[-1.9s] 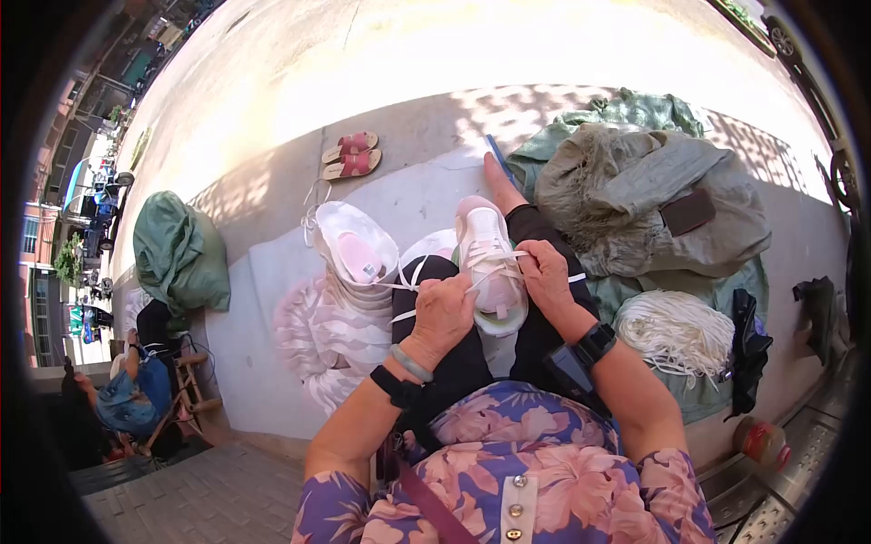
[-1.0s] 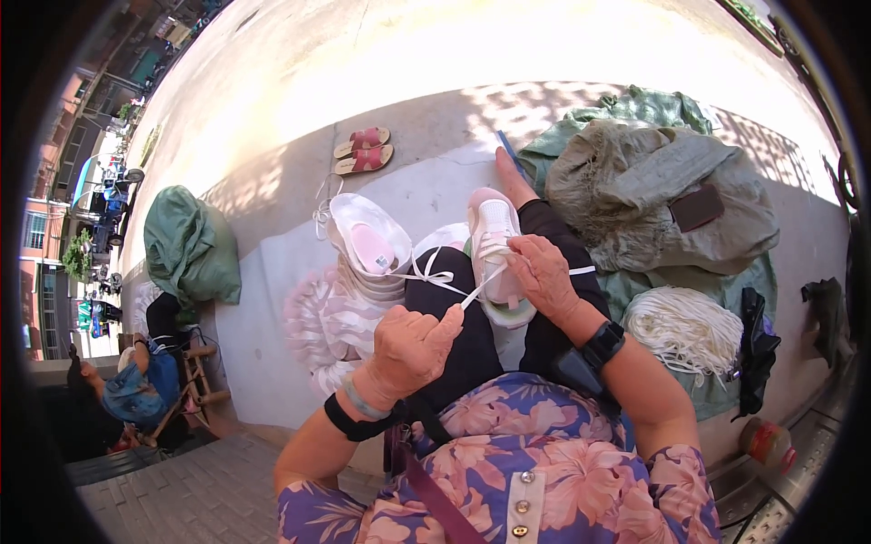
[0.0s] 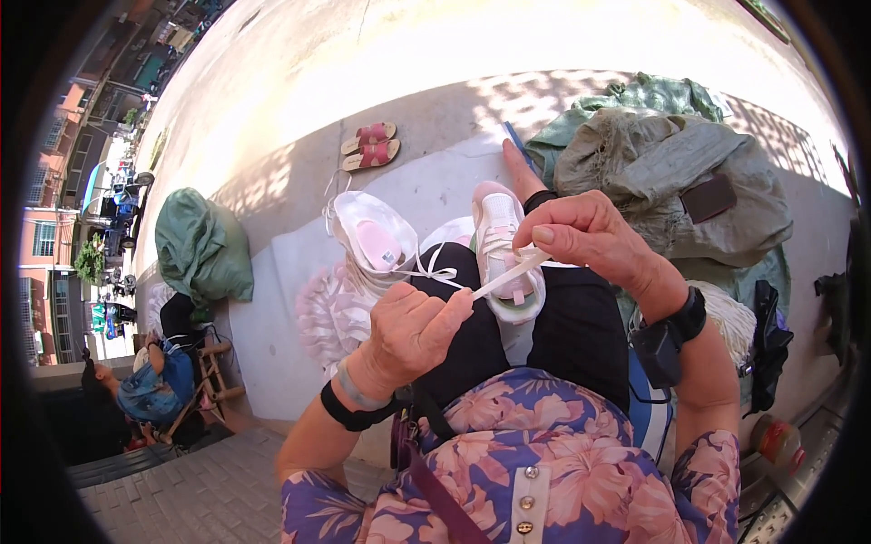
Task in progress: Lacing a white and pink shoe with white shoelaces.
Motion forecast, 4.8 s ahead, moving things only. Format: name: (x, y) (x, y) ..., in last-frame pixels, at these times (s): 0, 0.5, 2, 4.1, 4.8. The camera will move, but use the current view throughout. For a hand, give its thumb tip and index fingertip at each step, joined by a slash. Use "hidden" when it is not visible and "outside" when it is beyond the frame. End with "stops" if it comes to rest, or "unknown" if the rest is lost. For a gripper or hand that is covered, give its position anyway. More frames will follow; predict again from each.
white shoelace: (506, 276) (527, 249) (521, 253) (511, 244) (509, 240)
left hand: (460, 311)/(468, 294) (520, 302)/(516, 294) (499, 294)/(496, 291) (500, 271)/(492, 269) (503, 271)/(499, 266)
right hand: (532, 232)/(526, 250) (763, 85)/(738, 61) (529, 283)/(527, 286) (526, 259)/(529, 261) (521, 249)/(520, 242)

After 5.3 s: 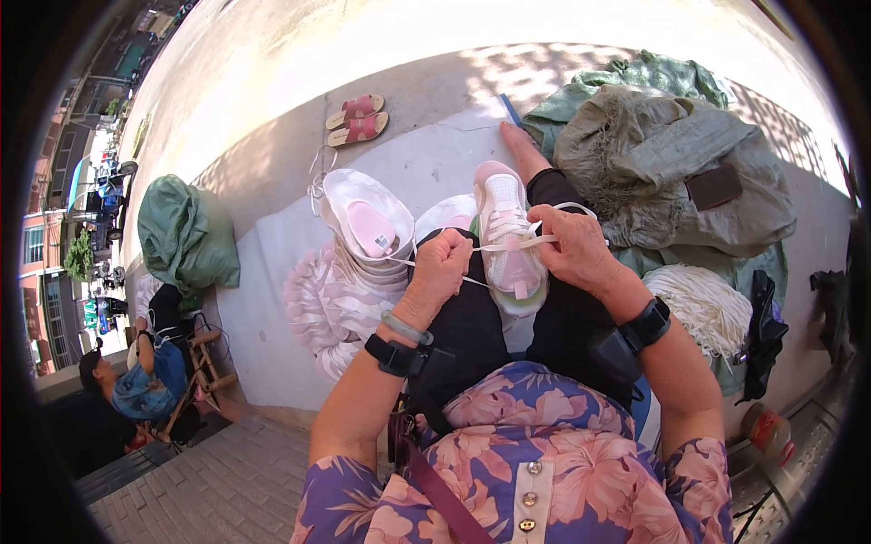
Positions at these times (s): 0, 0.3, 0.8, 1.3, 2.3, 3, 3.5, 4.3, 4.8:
left hand: (465, 246)/(463, 258) (341, 288)/(336, 297) (465, 260)/(463, 260) (349, 270)/(352, 281) (297, 288)/(298, 304) (480, 219)/(483, 228) (471, 239)/(473, 250) (469, 245)/(467, 248) (471, 241)/(470, 242)
right hand: (546, 239)/(534, 222) (551, 214)/(544, 204) (536, 224)/(536, 215) (574, 252)/(575, 236) (718, 232)/(716, 246) (542, 226)/(538, 230) (546, 236)/(544, 234) (545, 240)/(545, 237) (536, 239)/(545, 240)

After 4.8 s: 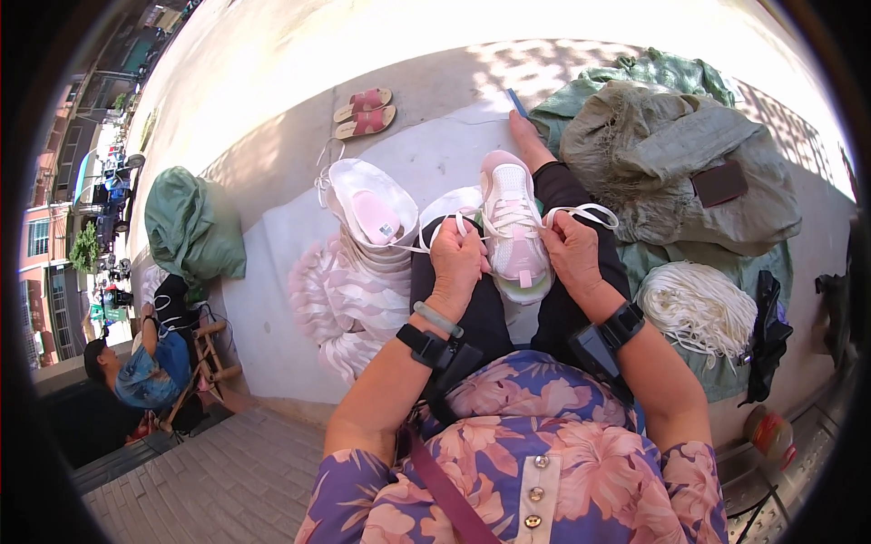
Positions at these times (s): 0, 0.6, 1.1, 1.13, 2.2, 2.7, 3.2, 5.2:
white shoelace: (514, 219) (515, 218) (515, 219) (515, 220) (512, 212) (523, 237) (522, 234) (509, 229)
left hand: (477, 230)/(475, 230) (479, 233)/(476, 228) (483, 229)/(478, 221) (485, 228)/(479, 219) (492, 250)/(490, 233) (493, 253)/(481, 224) (481, 231)/(484, 223) (460, 230)/(461, 225)
right hand: (541, 229)/(550, 231) (541, 235)/(549, 229) (538, 246)/(552, 241) (538, 246)/(551, 241) (500, 247)/(500, 243) (639, 274)/(646, 278) (632, 287)/(633, 269) (541, 258)/(546, 254)

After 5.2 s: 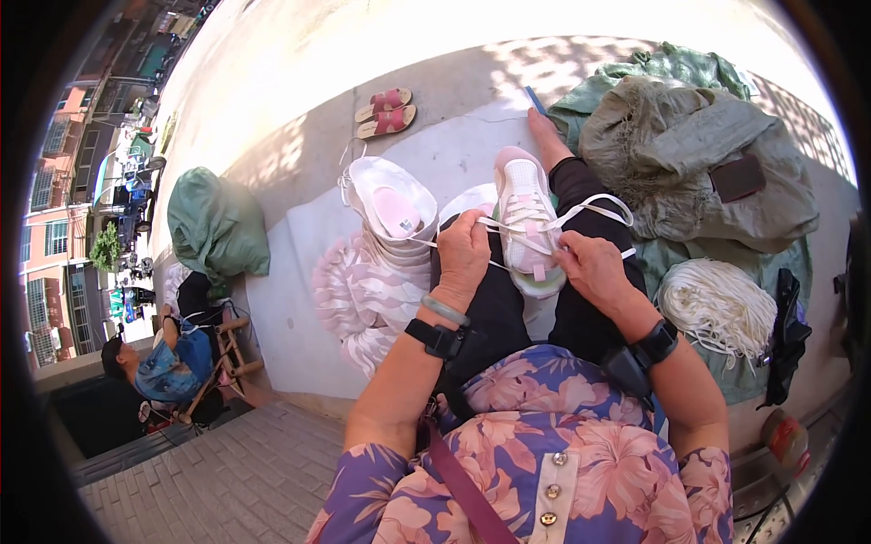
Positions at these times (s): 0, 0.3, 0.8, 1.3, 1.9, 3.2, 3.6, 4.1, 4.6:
left hand: (480, 225)/(481, 220) (501, 245)/(502, 240) (515, 243)/(515, 238) (472, 218)/(471, 218) (543, 244)/(540, 233) (379, 311)/(378, 310) (411, 304)/(408, 293) (506, 260)/(508, 246) (498, 267)/(505, 245)
right hand: (559, 252)/(564, 248) (561, 252)/(567, 249) (562, 251)/(567, 251) (554, 257)/(566, 256) (557, 252)/(564, 233) (561, 250)/(561, 244) (566, 259)/(569, 248) (614, 228)/(611, 225) (632, 282)/(629, 279)

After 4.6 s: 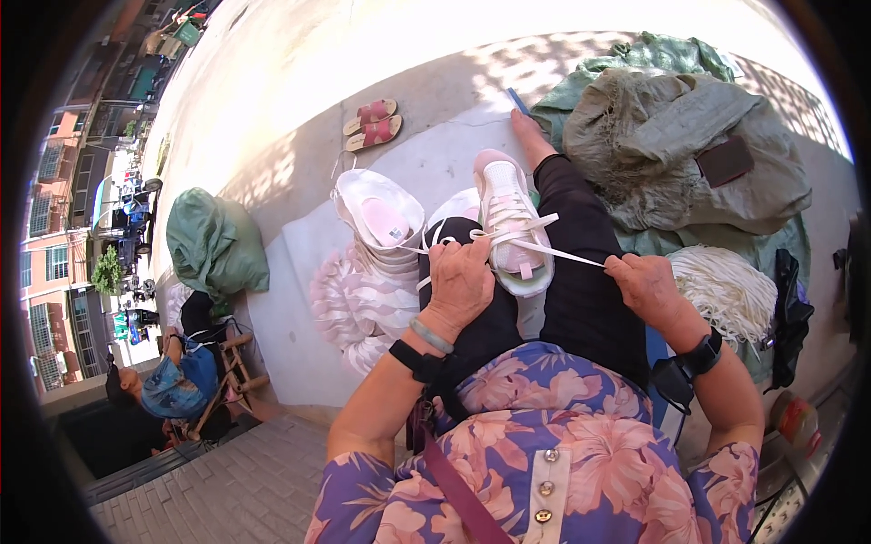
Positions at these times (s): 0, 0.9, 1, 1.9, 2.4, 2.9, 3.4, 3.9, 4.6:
left hand: (483, 268)/(488, 247) (464, 262)/(463, 258) (508, 278)/(503, 274) (531, 251)/(529, 246) (527, 256)/(529, 246) (535, 253)/(540, 247) (494, 278)/(491, 283) (482, 274)/(474, 271) (453, 281)/(452, 283)
right hand: (618, 274)/(615, 271) (664, 231)/(673, 238) (643, 229)/(646, 248) (549, 232)/(550, 234) (550, 232)/(552, 235) (543, 239)/(546, 237) (567, 221)/(564, 222) (562, 239)/(560, 235) (528, 270)/(529, 276)

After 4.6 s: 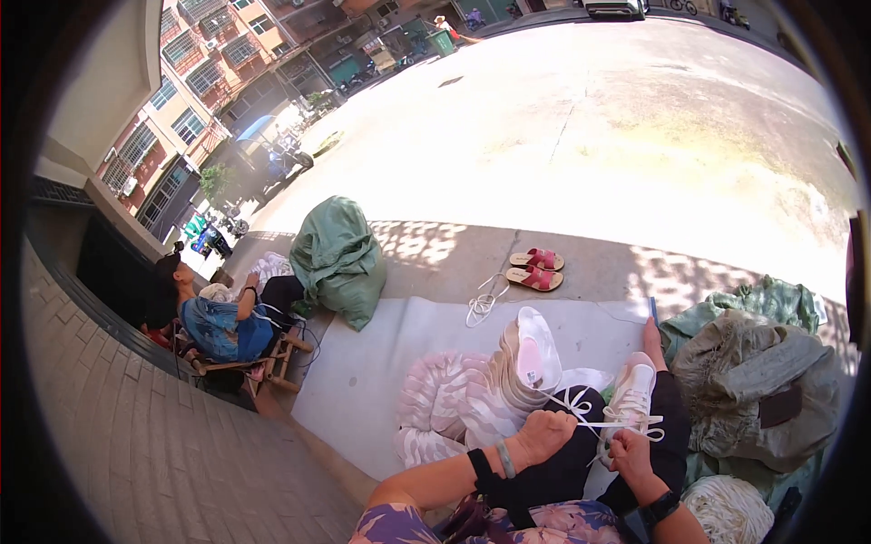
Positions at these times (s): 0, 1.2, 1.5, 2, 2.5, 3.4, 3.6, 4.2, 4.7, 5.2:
white and pink shoe: (629, 405) (623, 389) (627, 396) (627, 395) (626, 396) (628, 393) (627, 394) stops
white shoelace: (621, 422) (608, 401) (622, 403) (624, 404) (621, 391) (624, 399) (625, 399) (624, 411) stops
left hand: (564, 426)/(563, 427) (567, 414)/(560, 426) (606, 402)/(604, 405) (599, 398)/(598, 403) (588, 354)/(590, 354) (602, 402)/(601, 403) (604, 404)/(602, 402) (595, 393)/(597, 399) (570, 398)/(571, 393) (517, 356)/(504, 350)
right hand: (612, 442)/(609, 446) (608, 415)/(608, 420) (623, 425)/(624, 406) (615, 430)/(617, 415) (623, 424)/(632, 400) (616, 421)/(609, 420) (615, 422)/(609, 416) (634, 443)/(637, 445) (660, 451)/(659, 455) (666, 450)/(664, 456)

